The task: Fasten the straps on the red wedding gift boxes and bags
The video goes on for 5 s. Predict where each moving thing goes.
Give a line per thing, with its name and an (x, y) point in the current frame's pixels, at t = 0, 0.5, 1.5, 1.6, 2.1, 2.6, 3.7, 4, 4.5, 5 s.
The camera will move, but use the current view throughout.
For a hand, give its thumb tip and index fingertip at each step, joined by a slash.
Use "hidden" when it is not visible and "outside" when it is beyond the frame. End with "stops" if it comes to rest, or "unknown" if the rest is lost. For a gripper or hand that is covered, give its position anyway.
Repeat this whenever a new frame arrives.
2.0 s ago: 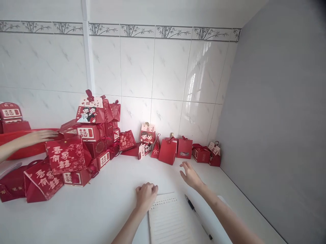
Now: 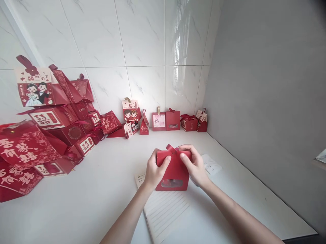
red gift bag with clear window and strap: (173, 170) (169, 175) (168, 176) (168, 176) (168, 176) (170, 178) stops
left hand: (168, 154)/(164, 157) (167, 154)/(159, 156) (167, 155)/(170, 155) (167, 155)/(170, 155) (165, 152)/(171, 150) (165, 161)/(174, 149) (165, 160)/(175, 149) (165, 160)/(175, 148) (166, 160)/(177, 149) (167, 158)/(171, 145)
right hand: (183, 152)/(179, 151) (177, 159)/(176, 159) (176, 163)/(171, 162) (175, 163)/(170, 163) (175, 160)/(170, 162) (174, 160)/(175, 161) (175, 160)/(173, 162) (175, 160)/(173, 161) (174, 160)/(176, 154) (175, 158)/(177, 159)

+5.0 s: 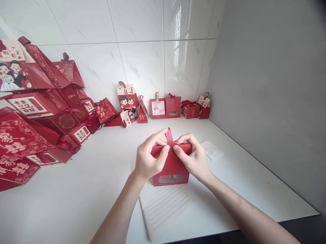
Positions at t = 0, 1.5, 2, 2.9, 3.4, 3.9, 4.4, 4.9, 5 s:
left hand: (166, 146)/(171, 131) (168, 149)/(168, 149) stops

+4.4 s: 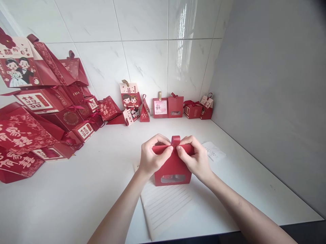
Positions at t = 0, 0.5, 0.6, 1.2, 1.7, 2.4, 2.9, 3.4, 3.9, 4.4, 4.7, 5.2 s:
left hand: (170, 147)/(169, 150) (170, 146)/(170, 148) (172, 146)/(170, 148) (171, 145)/(178, 141) stops

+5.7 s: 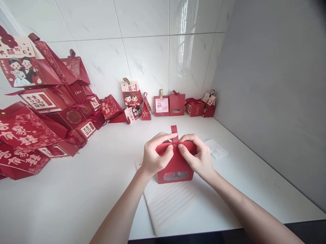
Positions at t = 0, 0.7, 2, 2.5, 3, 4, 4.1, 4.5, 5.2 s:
red gift bag with clear window and strap: (175, 162) (175, 164) (176, 162) (174, 163) (173, 162) (202, 143) (202, 144) (198, 138) (182, 129)
left hand: (171, 146)/(180, 138) (173, 143)/(180, 138) (171, 144)/(179, 138) (170, 143)/(178, 136) (165, 138)/(158, 123) (178, 151)/(179, 135) (179, 152)/(181, 136) (176, 150)/(169, 129) (174, 139)/(167, 132)
right hand: (181, 146)/(180, 147) (181, 144)/(181, 146) (180, 145)/(183, 148) (178, 146)/(182, 147) (183, 141)/(184, 143) (210, 125)/(201, 129) (210, 125)/(200, 130) (203, 125)/(201, 126) (201, 122)/(194, 123)

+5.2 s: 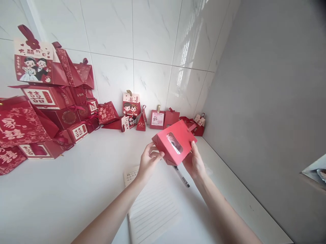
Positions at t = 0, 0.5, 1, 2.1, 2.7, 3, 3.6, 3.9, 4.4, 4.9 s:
red gift bag with clear window and strap: (175, 142) (167, 148) (169, 147) (174, 141) (175, 141) (176, 141) (174, 156) (163, 166) (161, 170) (160, 170)
left hand: (167, 150)/(160, 143) (162, 148)/(161, 151) (172, 161)/(163, 149) (158, 151)/(162, 142) (159, 151)/(163, 142) (162, 156)/(164, 145) (162, 152)/(159, 142) (160, 148)/(158, 152) (158, 151)/(164, 153) (162, 151)/(165, 152)
right hand: (192, 139)/(185, 139) (180, 144)/(177, 147) (183, 143)/(179, 146) (190, 143)/(188, 139) (191, 143)/(188, 139) (194, 143)/(190, 140) (189, 144)/(185, 140) (175, 158)/(170, 150) (171, 159)/(167, 154) (170, 157)/(166, 156)

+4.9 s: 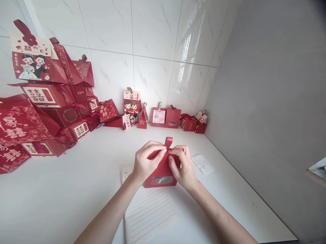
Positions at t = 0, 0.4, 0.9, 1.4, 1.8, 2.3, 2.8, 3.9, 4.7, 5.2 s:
left hand: (164, 149)/(167, 150) (162, 148)/(169, 148) (162, 149)/(172, 146) (162, 151)/(173, 148) (163, 151)/(174, 148) (163, 150)/(174, 147) (164, 151)/(175, 148) (164, 150)/(170, 150) (164, 150)/(169, 151) (164, 150)/(173, 148)

